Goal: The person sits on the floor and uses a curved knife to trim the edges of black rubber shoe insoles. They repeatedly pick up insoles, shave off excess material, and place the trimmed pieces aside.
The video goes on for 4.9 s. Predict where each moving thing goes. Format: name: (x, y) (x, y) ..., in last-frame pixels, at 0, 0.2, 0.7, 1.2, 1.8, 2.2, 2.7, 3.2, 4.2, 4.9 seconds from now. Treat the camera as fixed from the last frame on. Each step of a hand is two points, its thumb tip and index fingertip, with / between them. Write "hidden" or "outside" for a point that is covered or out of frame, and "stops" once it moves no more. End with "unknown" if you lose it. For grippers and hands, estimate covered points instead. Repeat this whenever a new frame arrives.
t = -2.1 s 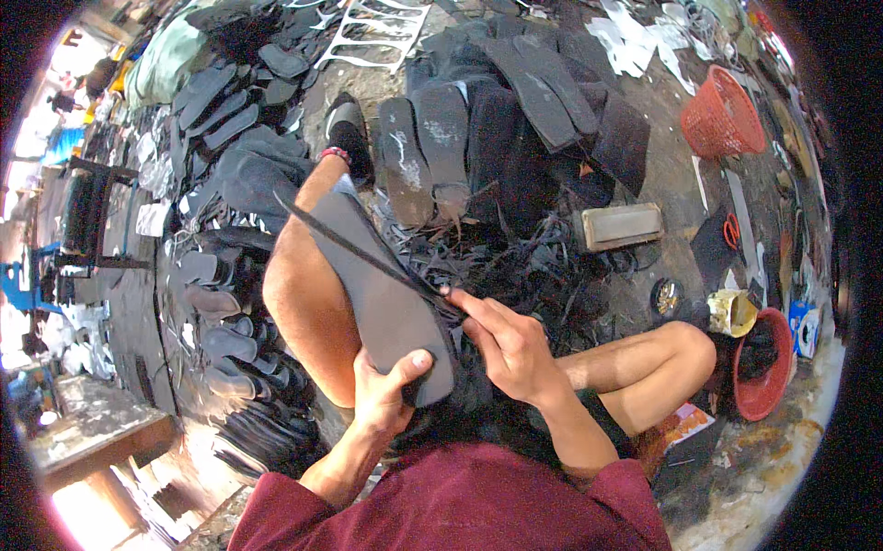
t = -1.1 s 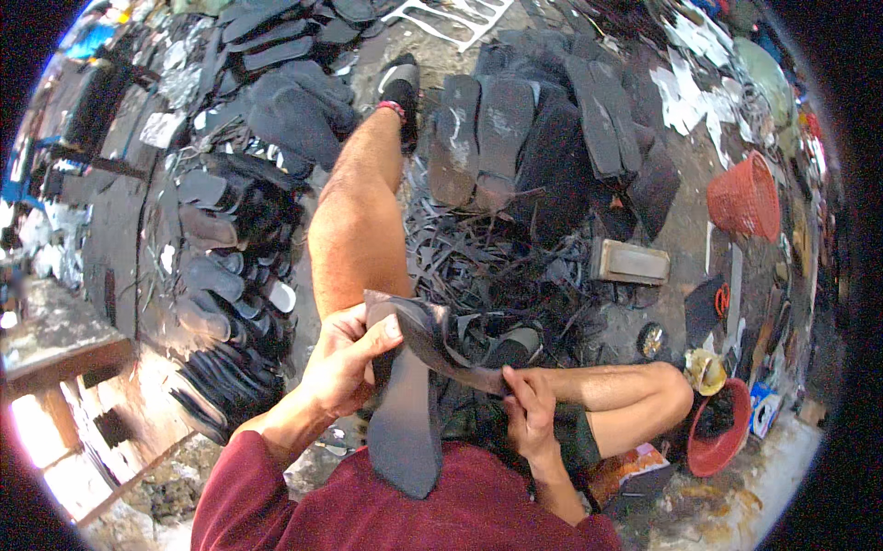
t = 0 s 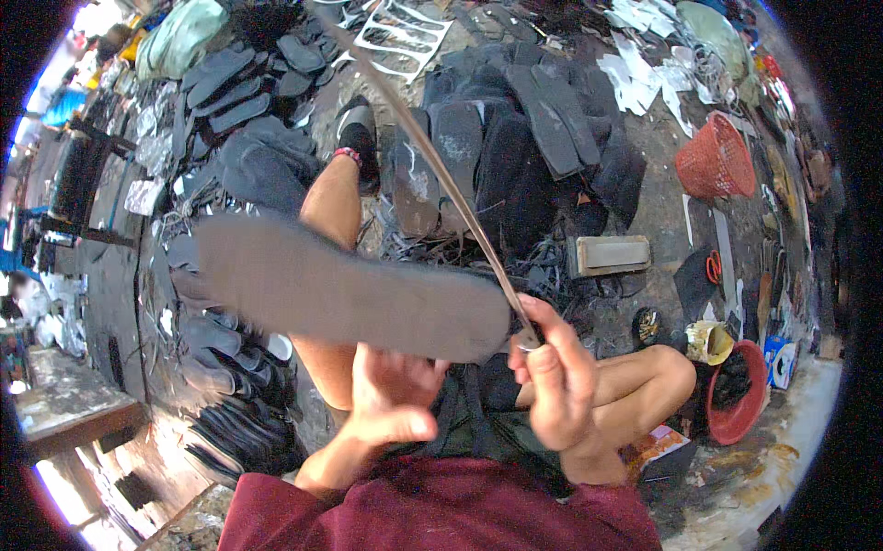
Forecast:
long curved knife with wooden handle: (462, 214) (501, 286) (469, 370) (384, 250) (602, 230) (619, 242) (589, 194) (623, 205) (697, 236) (526, 298)
black rubber insole: (352, 292) (409, 250) (386, 297) (386, 310) (473, 289) (182, 362) (195, 466) hidden hidden hidden
black rubber insole with white streak: (504, 165) (504, 165) (504, 165) (504, 165) (504, 165) hidden hidden hidden (260, 114) (293, 217)
black rubber insole with white speckled patch: (535, 182) (535, 182) (535, 182) (535, 182) (535, 182) hidden hidden hidden (365, 98) (354, 139)
left hand: (399, 352)/(407, 289) (435, 269)/(445, 244) (424, 356)/(417, 347) (422, 375)/(423, 342) (458, 380)/(455, 321) (217, 392)/(196, 390) (216, 449)/(209, 456) (256, 330)/(233, 317) (277, 191)/(283, 175) (327, 271)/(308, 241)
right hand: (536, 347)/(528, 298) (532, 377)/(580, 330) (532, 408)/(523, 378) (434, 312)/(432, 270) (520, 297)/(540, 250) (591, 256)/(576, 238) (548, 216)/(562, 205) (482, 172)/(514, 165) (626, 247)/(630, 254) (552, 386)/(558, 351)

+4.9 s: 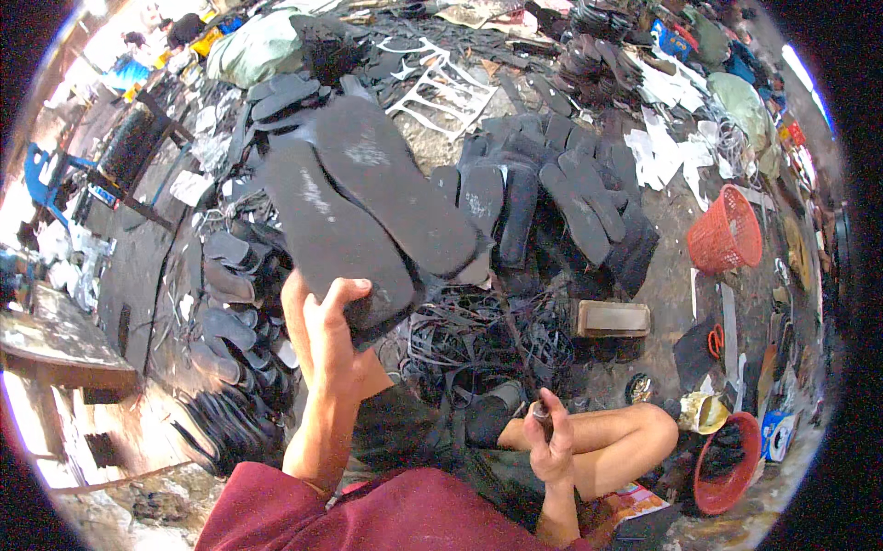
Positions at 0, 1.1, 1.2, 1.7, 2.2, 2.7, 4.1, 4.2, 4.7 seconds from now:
long curved knife with wooden handle: (516, 342) (418, 308) (403, 295) (416, 295) (433, 295) (433, 388) (490, 401) (492, 400) (414, 255)
black rubber insole with white streak: (331, 241) (387, 310) (386, 314) (415, 315) (392, 374) (368, 414) (405, 294) (404, 290) (396, 315)
black rubber insole with white speckled patch: (393, 186) (456, 292) (456, 296) (503, 289) (505, 265) stops
left hand: (355, 281)/(344, 257) (408, 357)/(385, 323) (407, 362)/(384, 327) (424, 376)/(401, 334) (372, 313)/(383, 298) (369, 352)/(384, 342) (428, 308)/(433, 293) (427, 308)/(432, 294) (420, 378)/(420, 341)
right hand: (529, 422)/(539, 392) (474, 390)/(476, 372) (471, 378)/(466, 361) (438, 260)/(449, 237) (450, 412)/(467, 359) (474, 425)/(468, 401) (517, 453)/(519, 431) (517, 450)/(519, 429) (449, 321)/(452, 293)

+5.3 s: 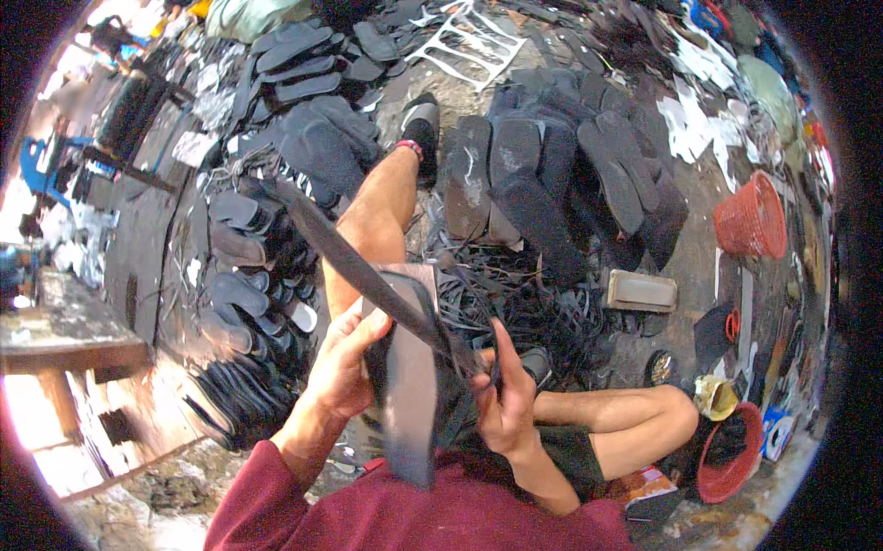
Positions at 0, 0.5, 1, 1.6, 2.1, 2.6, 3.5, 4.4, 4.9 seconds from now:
long curved knife with wooden handle: (407, 314) (465, 350) (416, 322) (484, 283) (514, 359) (503, 305) (686, 251) (606, 217) (623, 225)
black rubber insole with white streak: (408, 372) (416, 393) (429, 397) (395, 387) (419, 276) (463, 305) (456, 295) (367, 123) (367, 123)
black rubber insole with white speckled patch: (538, 227) (538, 227) (538, 227) (538, 227) (538, 227) (538, 227) (538, 227) (538, 227) (564, 240)
left hand: (382, 312)/(400, 297) (412, 344)/(415, 321) (449, 375)/(452, 360) (300, 327)/(405, 304) (448, 297)/(415, 234) (496, 378)/(488, 316) (450, 340)/(450, 309) (359, 135)/(357, 108) (357, 492)/(360, 501)
right hand: (470, 375)/(483, 329) (525, 383)/(518, 353) (507, 327)/(483, 269) (570, 343)/(542, 313) (553, 424)/(561, 395) (553, 376)/(563, 337) (639, 231)/(644, 227) (567, 262)/(578, 256) (567, 263)/(593, 267)

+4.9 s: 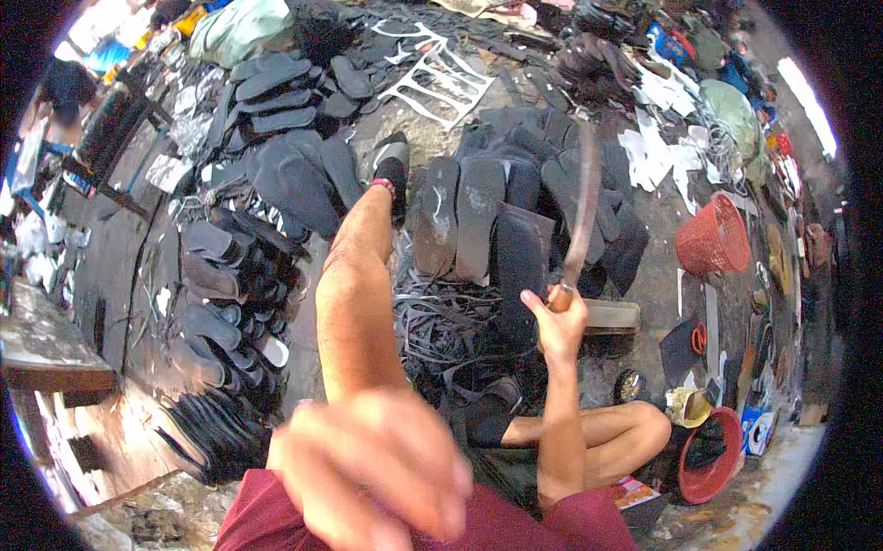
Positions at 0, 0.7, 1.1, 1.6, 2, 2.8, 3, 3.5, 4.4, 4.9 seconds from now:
long curved knife with wooden handle: (577, 255) (519, 369) (465, 424) (422, 327) (397, 335) (506, 387) (494, 388) (411, 236) (430, 379) (399, 357)
black rubber insole with white speckled patch: (521, 273) (400, 364) (397, 401) (400, 399) (411, 415) (425, 294) (414, 318) (419, 342) (395, 426) (407, 428)
left hand: (364, 508)/(373, 512) (373, 332)/(381, 307) (376, 358)/(386, 341) (401, 377)/(404, 354) (418, 390)/(419, 354) (435, 299)/(431, 286) (438, 340)/(421, 318) (445, 387)/(427, 353) (392, 360)/(394, 352) (442, 388)/(444, 378)
right hand: (525, 294)/(550, 296) (529, 421)/(544, 391) (493, 451)/(492, 433) (506, 358)/(488, 332) (468, 330)/(438, 312) (541, 450)/(542, 428) (533, 433)/(532, 410) (449, 299)/(450, 268) (488, 411)/(480, 383) (470, 346)/(446, 329)

